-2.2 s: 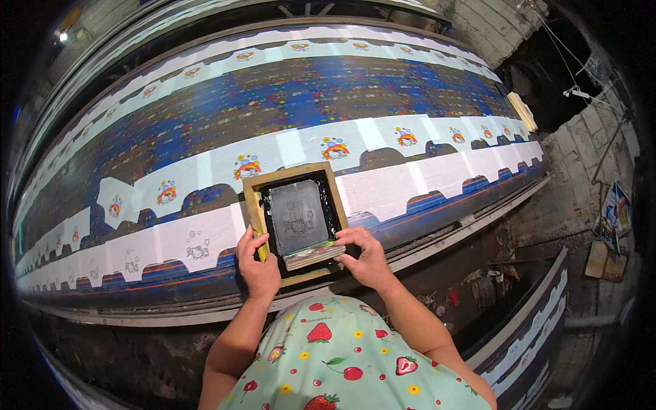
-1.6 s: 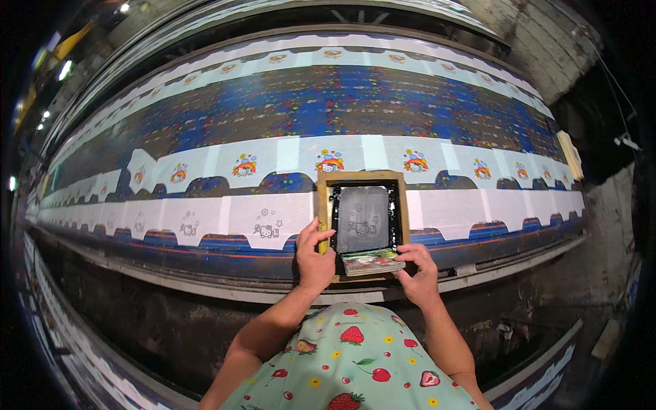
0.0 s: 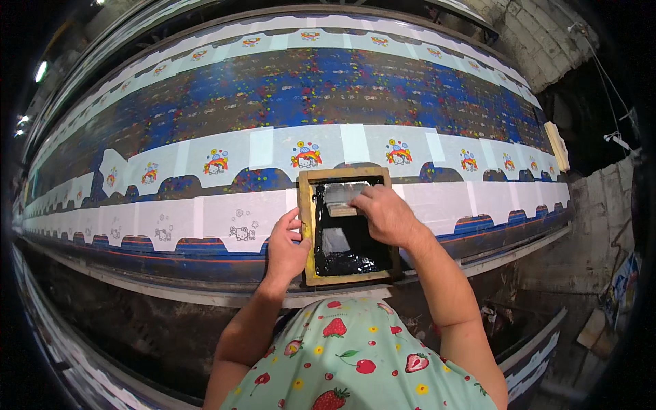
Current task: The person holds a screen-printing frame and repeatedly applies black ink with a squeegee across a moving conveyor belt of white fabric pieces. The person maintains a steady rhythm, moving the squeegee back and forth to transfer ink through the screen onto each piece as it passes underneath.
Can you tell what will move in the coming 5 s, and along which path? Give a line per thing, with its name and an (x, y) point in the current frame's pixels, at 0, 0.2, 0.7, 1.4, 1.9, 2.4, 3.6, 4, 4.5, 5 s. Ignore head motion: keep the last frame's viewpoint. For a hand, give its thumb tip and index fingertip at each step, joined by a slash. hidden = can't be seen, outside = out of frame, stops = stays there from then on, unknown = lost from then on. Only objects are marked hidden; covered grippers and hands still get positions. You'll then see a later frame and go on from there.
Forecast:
wooden screen-printing frame: (348, 225) (347, 222) (347, 221) (389, 213) (435, 210) (431, 210) (433, 213) (437, 212) (435, 208) (487, 204)
paint-stained squeegee: (346, 201) (348, 239) (355, 256) (399, 249) (443, 245) (447, 250) (442, 237) (444, 245) (443, 242) (491, 231)
left hand: (309, 240)/(296, 210) (307, 238)/(296, 207) (313, 242)/(302, 216) (351, 238)/(355, 221) (402, 235)/(407, 219) (401, 233)/(401, 214) (401, 247)/(401, 225) (408, 236)/(406, 211) (401, 235)/(407, 217) (463, 225)/(470, 212)
right hand: (370, 211)/(355, 201) (369, 249)/(358, 239) (378, 266)/(376, 252) (417, 256)/(424, 243) (461, 250)/(465, 238) (458, 256)/(451, 248) (454, 247)/(448, 236) (459, 253)/(456, 240) (460, 247)/(465, 234) (502, 237)/(506, 226)

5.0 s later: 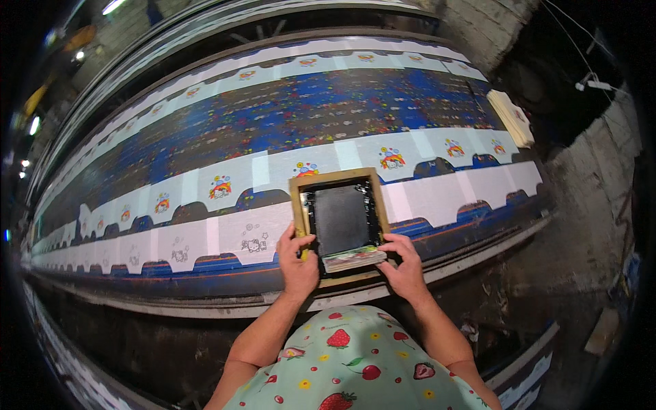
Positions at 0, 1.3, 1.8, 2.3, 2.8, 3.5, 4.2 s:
wooden screen-printing frame: (341, 224) (360, 227) (355, 228) (357, 225) (370, 219) (436, 205) (434, 203)
paint-stained squeegee: (354, 258) (355, 196) (358, 238) (368, 261) (383, 251) (449, 237) (454, 236)
left hand: (309, 253)/(311, 238) (323, 246)/(314, 224) (321, 248)/(312, 224) (329, 253)/(322, 231) (337, 251)/(339, 234) (410, 233)/(412, 218) (414, 233)/(413, 219)
right hand: (377, 263)/(380, 249) (372, 199)/(358, 194) (376, 246)/(363, 236) (389, 266)/(379, 254) (404, 254)/(408, 240) (466, 238)/(468, 227) (467, 234)/(456, 231)

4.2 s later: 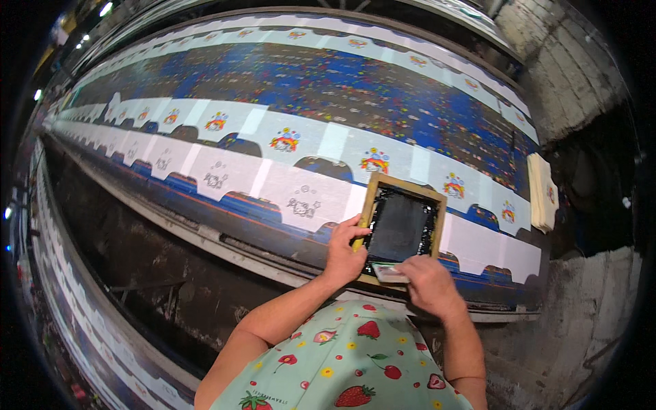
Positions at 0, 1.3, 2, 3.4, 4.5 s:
wooden screen-printing frame: (399, 229) (399, 232) (396, 230) (470, 253) (462, 256)
paint-stained squeegee: (396, 273) (391, 274) (392, 266) (468, 290) (470, 251)
left hand: (362, 247)/(367, 232) (360, 241)/(364, 222) (352, 245)/(362, 226) (437, 269)/(449, 258) (431, 261)/(434, 242)
right hand: (411, 278)/(401, 269) (402, 287)/(395, 274) (408, 281)/(416, 269) (473, 299)/(471, 289) (480, 261)/(472, 250)

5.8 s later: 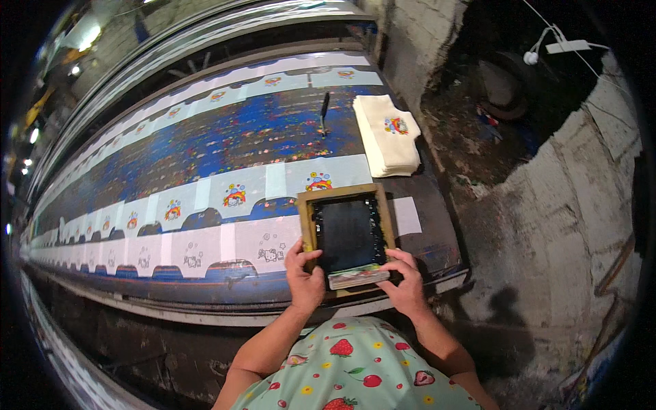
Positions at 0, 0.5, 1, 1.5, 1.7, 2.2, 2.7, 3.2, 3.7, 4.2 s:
wooden screen-printing frame: (346, 237) (371, 234) (373, 231) (373, 237) (372, 237) (372, 235) (371, 235) (417, 229) (457, 239) (450, 221)
paint-stained squeegee: (358, 276) (384, 272) (384, 275) (372, 218) (369, 204) (378, 265) (380, 277) (424, 278) (467, 283) (467, 263)
left hand: (316, 269)/(319, 253) (341, 265)/(343, 249) (346, 264)/(347, 249) (342, 261)/(342, 246) (342, 259)/(341, 245) (340, 260)/(341, 246) (343, 265)/(344, 247) (386, 262)/(380, 240) (440, 273)/(432, 253) (432, 256)/(417, 238)
right hand: (378, 282)/(382, 269) (405, 280)/(407, 264) (403, 280)/(387, 271) (394, 214)/(379, 211) (391, 203)/(373, 198) (399, 269)/(380, 262) (393, 290)/(390, 273) (469, 242)/(457, 236) (488, 248)/(476, 241) (485, 225)/(473, 219)

